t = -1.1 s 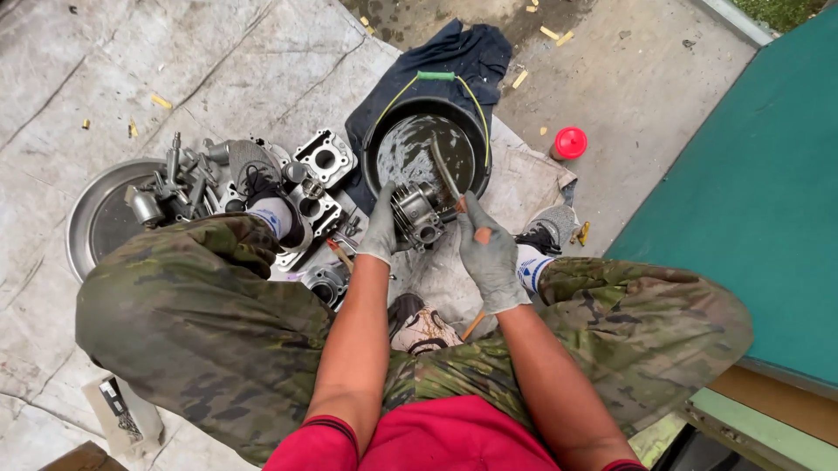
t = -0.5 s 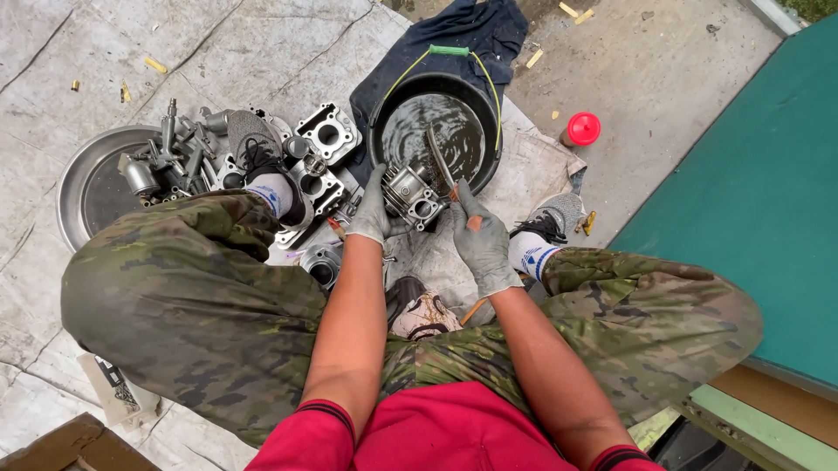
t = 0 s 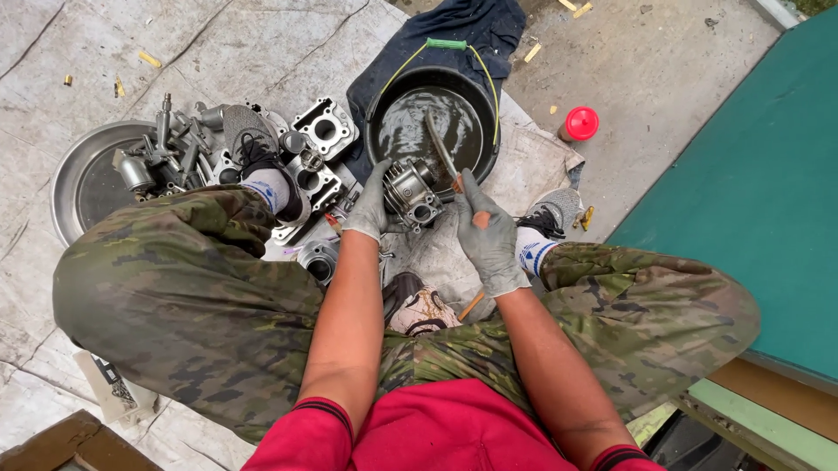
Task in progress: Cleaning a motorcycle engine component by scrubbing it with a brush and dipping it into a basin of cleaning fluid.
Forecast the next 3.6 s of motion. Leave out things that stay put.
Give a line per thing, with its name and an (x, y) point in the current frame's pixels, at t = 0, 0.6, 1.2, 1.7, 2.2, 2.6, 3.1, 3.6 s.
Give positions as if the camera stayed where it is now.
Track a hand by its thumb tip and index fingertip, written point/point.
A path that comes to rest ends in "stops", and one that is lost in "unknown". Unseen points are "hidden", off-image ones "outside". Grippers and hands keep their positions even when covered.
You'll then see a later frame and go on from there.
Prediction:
finned metal engine cylinder: (411, 195) (416, 199) (428, 179) (419, 185) (421, 183) (425, 189) (425, 191) (433, 197)
wire brush with orange handle: (445, 158) (461, 156) (468, 156) (449, 164) (456, 163) (474, 148) stops
left hand: (387, 159)/(392, 183) (400, 157)/(399, 178) (450, 192)/(403, 146) (447, 212)/(416, 157) (450, 214)/(422, 163) (404, 163)/(405, 165) (397, 162)/(405, 164) (407, 164)/(419, 171)
right hand: (461, 198)/(466, 173) (474, 186)/(480, 175) (474, 179)/(480, 173) (438, 185)/(460, 175) (461, 176)/(471, 175) (476, 174)/(485, 165) stops

